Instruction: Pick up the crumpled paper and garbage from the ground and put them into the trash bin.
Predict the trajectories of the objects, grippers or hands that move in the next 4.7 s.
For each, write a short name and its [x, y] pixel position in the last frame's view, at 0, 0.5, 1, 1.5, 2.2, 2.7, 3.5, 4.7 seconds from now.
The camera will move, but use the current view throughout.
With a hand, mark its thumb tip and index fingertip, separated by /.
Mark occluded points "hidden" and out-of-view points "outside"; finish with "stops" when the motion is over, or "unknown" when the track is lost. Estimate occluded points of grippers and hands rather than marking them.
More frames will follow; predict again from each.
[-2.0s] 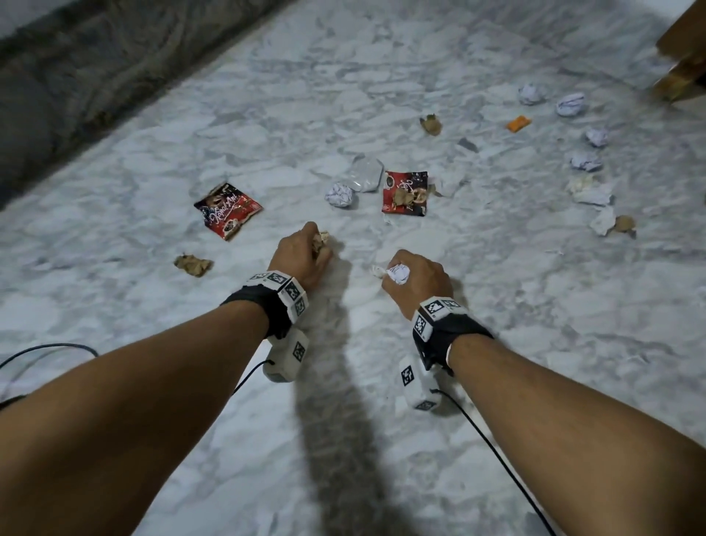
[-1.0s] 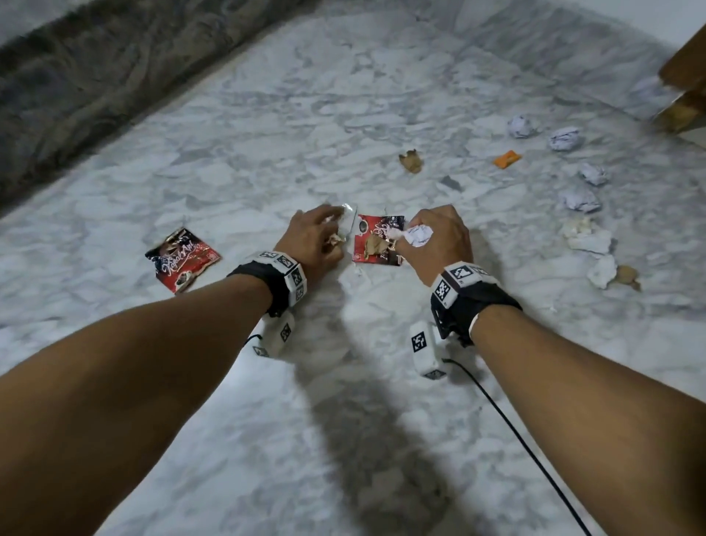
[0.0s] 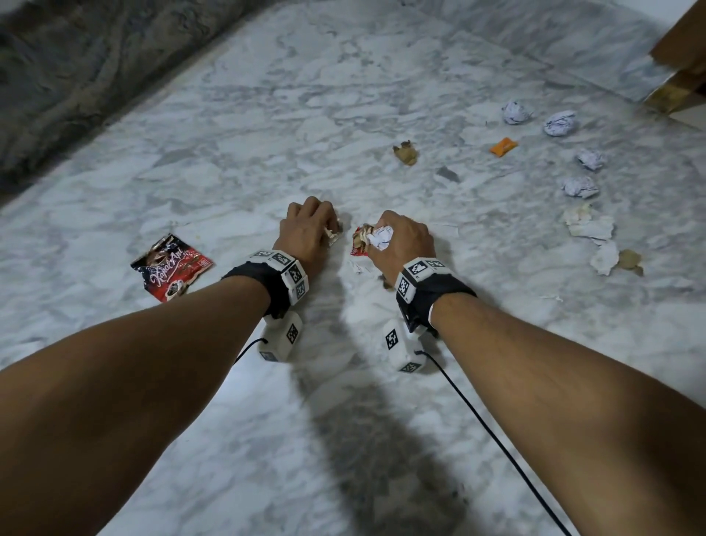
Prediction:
crumpled white paper ball: [381, 238] [418, 221] [460, 258] [479, 279] [466, 335] [483, 332] [522, 320] [566, 362]
beige crumpled scrap: [331, 232] [321, 247] hidden hidden hidden hidden hidden hidden
red coffee sachet: [361, 241] [398, 231] [437, 273] [460, 290] [464, 315] [466, 333] [500, 319] [538, 356]
brown dry scrap: [372, 250] [372, 250] [348, 274] hidden hidden hidden hidden hidden
small tan scrap: [386, 282] [386, 282] [386, 282] [386, 282] [376, 273] [389, 270] [372, 279] [356, 289]
white paper scrap: [426, 228] [426, 228] [426, 228] [426, 228] [468, 294] [483, 298] hidden hidden
left hand: [324, 239]/[332, 229] [349, 244]/[316, 260] [360, 281]/[353, 273] [392, 292]/[380, 258] [381, 290]/[381, 281] [400, 279]/[390, 270] [388, 280]/[377, 277] [375, 315]/[358, 304]
right hand: [370, 245]/[376, 232] [400, 234]/[412, 231] [439, 267]/[454, 275] [454, 286]/[464, 294] [444, 353]/[463, 328] [467, 347]/[474, 336] [495, 324]/[505, 335] [524, 361]/[537, 373]

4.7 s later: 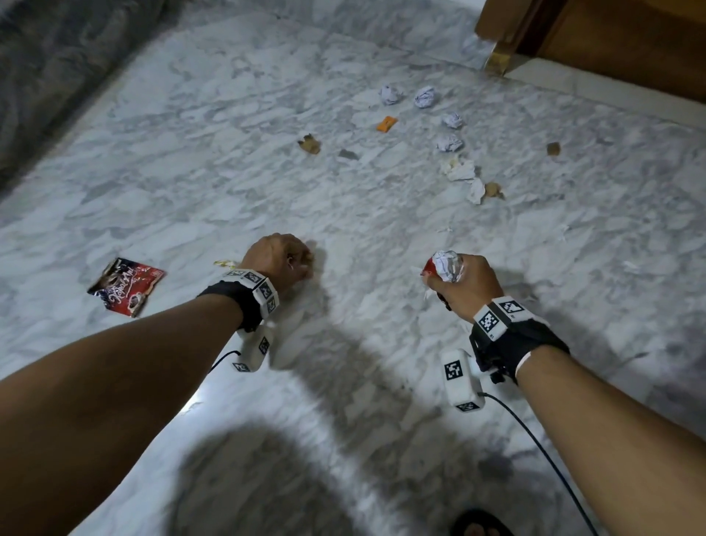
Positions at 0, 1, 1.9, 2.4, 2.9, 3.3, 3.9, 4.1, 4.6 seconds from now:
crumpled white paper ball: [447, 265] outside outside hidden hidden hidden hidden hidden hidden
red coffee sachet: [429, 267] [702, 221] hidden hidden hidden hidden hidden hidden hidden
small tan scrap: [293, 261] [459, 189] outside hidden hidden hidden hidden hidden hidden
left hand: [313, 277]/[297, 271] [487, 202]/[478, 198] outside outside outside [245, 120]/[238, 120] [130, 316]/[55, 283] [180, 321]/[89, 297] [119, 351]/[126, 339]
right hand: [421, 274]/[432, 280] [668, 226]/[701, 256] outside outside outside [424, 95]/[425, 82] [270, 199]/[270, 193] [272, 209]/[270, 204] [275, 216]/[269, 216]

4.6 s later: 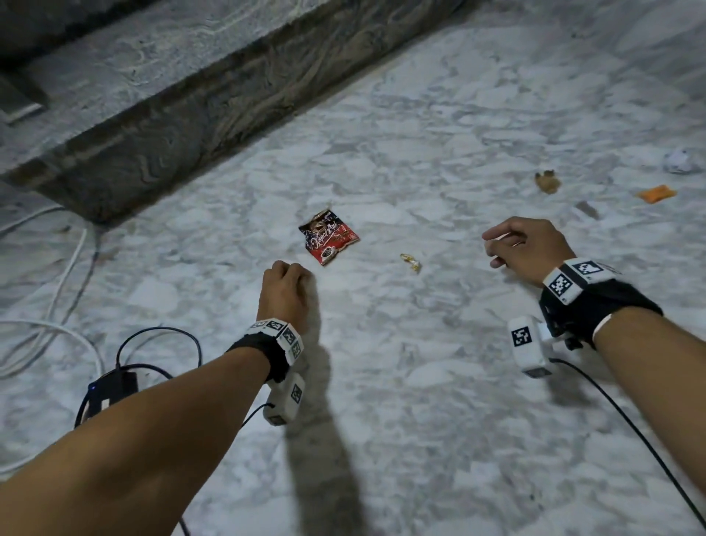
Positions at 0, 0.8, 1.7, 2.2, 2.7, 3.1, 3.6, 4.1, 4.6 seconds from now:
red and black coffee sachet: [329, 235] [340, 243] [413, 246] [530, 184] [603, 164] [561, 161] [532, 168] [548, 169] [548, 171]
left hand: [297, 286]/[306, 279] [339, 248]/[331, 239] [411, 255]/[408, 242] [519, 196]/[526, 212] [641, 172]/[567, 178] [579, 158]/[533, 185] [544, 171]/[518, 180] [576, 193]/[542, 157] [549, 176]/[536, 182]
right hand: [490, 244]/[485, 241] [508, 242]/[501, 241] [598, 275]/[596, 279] outside [687, 288]/outside outside outside outside outside

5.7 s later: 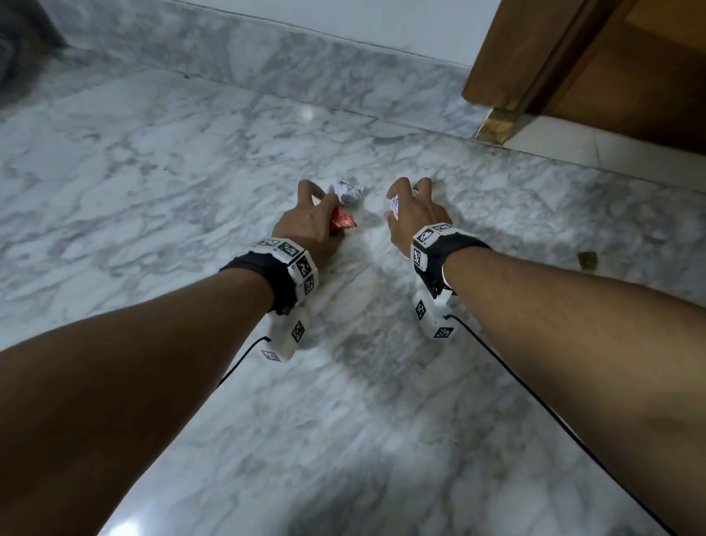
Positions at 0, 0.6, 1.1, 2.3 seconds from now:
red and black coffee sachet: [343, 219] [336, 232] [389, 170] hidden
crumpled white paper ball: [395, 206] [398, 214] [589, 252] hidden
orange candy wrapper: hidden [348, 243] [424, 200] hidden
left hand: [341, 226]/[331, 210] [349, 242]/[333, 239] [426, 214]/[415, 201] unknown
right hand: [390, 215]/[394, 198] [392, 225]/[396, 209] [572, 267]/[569, 233] unknown

